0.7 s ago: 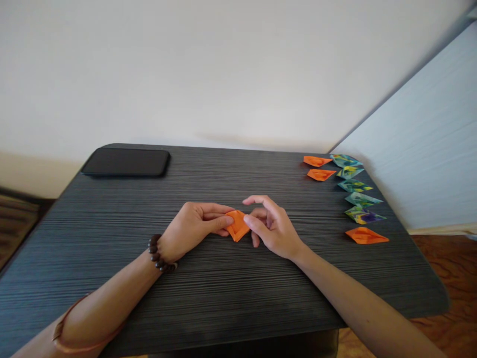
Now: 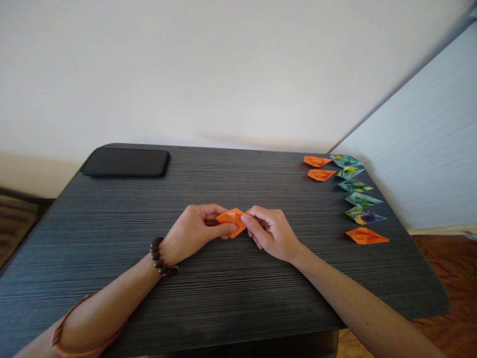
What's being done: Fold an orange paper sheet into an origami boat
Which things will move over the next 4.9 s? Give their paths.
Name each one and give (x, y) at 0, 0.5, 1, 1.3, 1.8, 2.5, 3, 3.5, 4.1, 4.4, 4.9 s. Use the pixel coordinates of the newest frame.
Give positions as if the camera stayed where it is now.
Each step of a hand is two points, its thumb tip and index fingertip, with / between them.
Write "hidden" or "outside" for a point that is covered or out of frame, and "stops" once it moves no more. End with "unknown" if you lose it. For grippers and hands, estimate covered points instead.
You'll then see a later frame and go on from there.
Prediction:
left hand: (237, 228)/(236, 223) (238, 228)/(236, 228) (238, 233)/(238, 230) (239, 233)/(238, 229) (244, 234)/(240, 235) (234, 216)/(236, 233) (231, 215)/(231, 230) (236, 226)/(236, 225) (232, 215)/(234, 228) (238, 230)/(238, 218) (229, 232)/(237, 215)
right hand: (244, 221)/(247, 232) (245, 220)/(243, 215) (243, 218)/(240, 219) (243, 218)/(241, 220) (243, 217)/(248, 204) (244, 215)/(245, 223) (242, 218)/(244, 225) (243, 219)/(245, 228) (243, 218)/(246, 229) (242, 217)/(244, 227) (243, 219)/(243, 219)

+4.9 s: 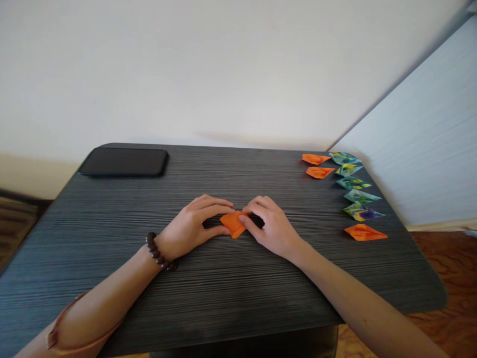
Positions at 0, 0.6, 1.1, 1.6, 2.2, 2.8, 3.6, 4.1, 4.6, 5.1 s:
left hand: (229, 230)/(236, 213) (229, 229)/(235, 220) (230, 228)/(234, 226) (229, 223)/(229, 221) (230, 218)/(228, 219) (229, 217)/(227, 220) (230, 218)/(227, 222) (233, 217)/(226, 220) (233, 217)/(234, 215) (231, 217)/(239, 212)
right hand: (243, 217)/(242, 217) (249, 230)/(241, 219) (248, 226)/(244, 224) (249, 217)/(247, 218) (251, 217)/(249, 217) (251, 216)/(249, 218) (247, 216)/(250, 220) (246, 217)/(250, 221) (248, 217)/(251, 218) (248, 219)/(252, 218)

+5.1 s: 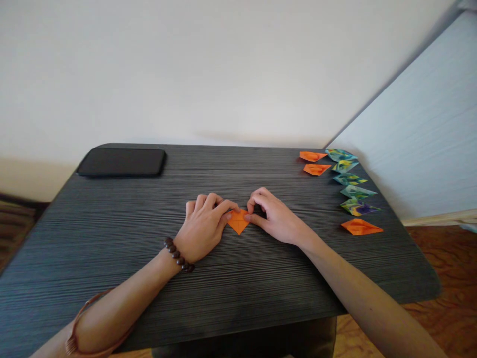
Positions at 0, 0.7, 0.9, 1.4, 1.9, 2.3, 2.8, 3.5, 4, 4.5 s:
orange folded origami paper: (238, 220) (235, 211) (233, 211) (233, 211) (235, 221) (235, 227) stops
left hand: (230, 214)/(237, 210) (229, 220)/(234, 204) (225, 214)/(232, 203) (228, 215)/(225, 221) (229, 220)/(225, 219) (229, 223)/(233, 221) (222, 227)/(235, 224) (213, 246)/(233, 229) (212, 248)/(237, 233) (211, 247)/(237, 233)
right hand: (247, 216)/(251, 215) (247, 217)/(240, 209) (245, 216)/(238, 209) (244, 211)/(246, 220) (241, 222)/(244, 217) (246, 224)/(237, 221) (250, 228)/(236, 226) (254, 231)/(240, 222) stops

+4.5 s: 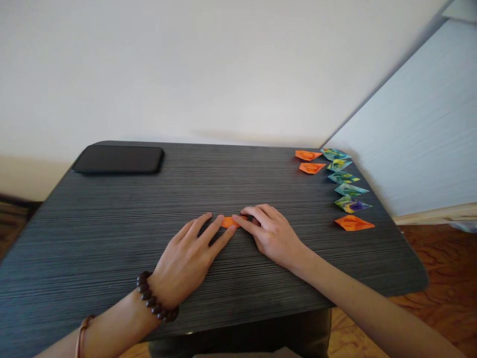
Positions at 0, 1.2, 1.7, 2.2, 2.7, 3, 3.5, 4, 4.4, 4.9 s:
orange folded origami paper: (229, 222) (232, 225) (226, 208) (227, 209) (226, 213) (225, 212) (224, 207) stops
left hand: (208, 243)/(234, 229) (216, 226)/(227, 217) (223, 214)/(222, 218) (224, 211)/(227, 212) (225, 211)/(227, 215) (221, 217)/(226, 214) (221, 216)/(224, 201) (218, 211)/(223, 201) (219, 216)/(222, 202) (220, 216)/(223, 199)
right hand: (253, 226)/(236, 220) (237, 229)/(238, 221) (235, 210)/(233, 213) (232, 212)/(231, 215) (231, 216)/(231, 221) (234, 212)/(234, 223) (234, 212)/(232, 214) (232, 221)/(231, 201) (239, 209)/(233, 209) (237, 209)/(231, 200)

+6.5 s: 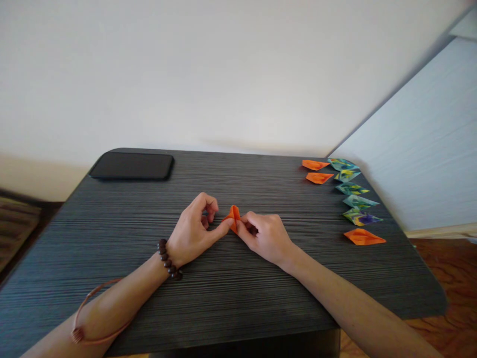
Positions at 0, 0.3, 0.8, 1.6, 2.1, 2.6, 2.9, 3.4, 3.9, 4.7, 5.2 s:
left hand: (229, 219)/(217, 214) (232, 221)/(228, 221) (227, 220)/(220, 229) (222, 221)/(215, 228) (226, 219)/(217, 226) (226, 220)/(217, 229) (224, 222)/(217, 229) (227, 222)/(229, 218) (226, 222)/(231, 212) (229, 220)/(230, 216) (233, 222)/(233, 211)
right hand: (239, 224)/(243, 231) (239, 226)/(244, 234) (238, 223)/(242, 231) (243, 221)/(247, 230) (240, 224)/(244, 231) (240, 223)/(244, 231) (241, 221)/(246, 233) (238, 226)/(244, 236) (240, 223)/(246, 236) (239, 227)/(247, 237) (243, 221)/(241, 212)

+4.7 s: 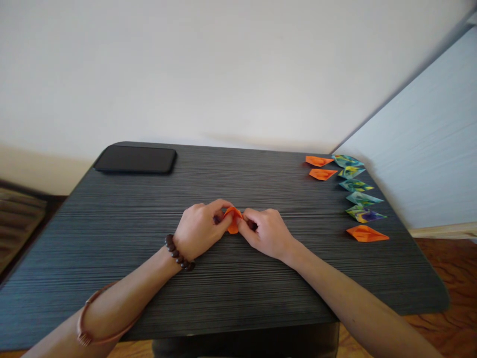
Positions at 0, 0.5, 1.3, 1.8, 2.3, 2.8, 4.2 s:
orange folded origami paper: (233, 220) (236, 217) (235, 216) (236, 218) (239, 230) (236, 228) (233, 203)
left hand: (231, 214)/(232, 210) (235, 216)/(235, 205) (235, 216)/(238, 204) (236, 223)/(240, 217) (237, 226)/(244, 227) (236, 219)/(240, 222) (213, 192)/(218, 195)
right hand: (241, 221)/(248, 231) (245, 215)/(243, 206) (251, 218)/(241, 218) (241, 223)/(244, 222) (243, 221)/(242, 229) (242, 223)/(243, 226) (255, 203)/(253, 204)

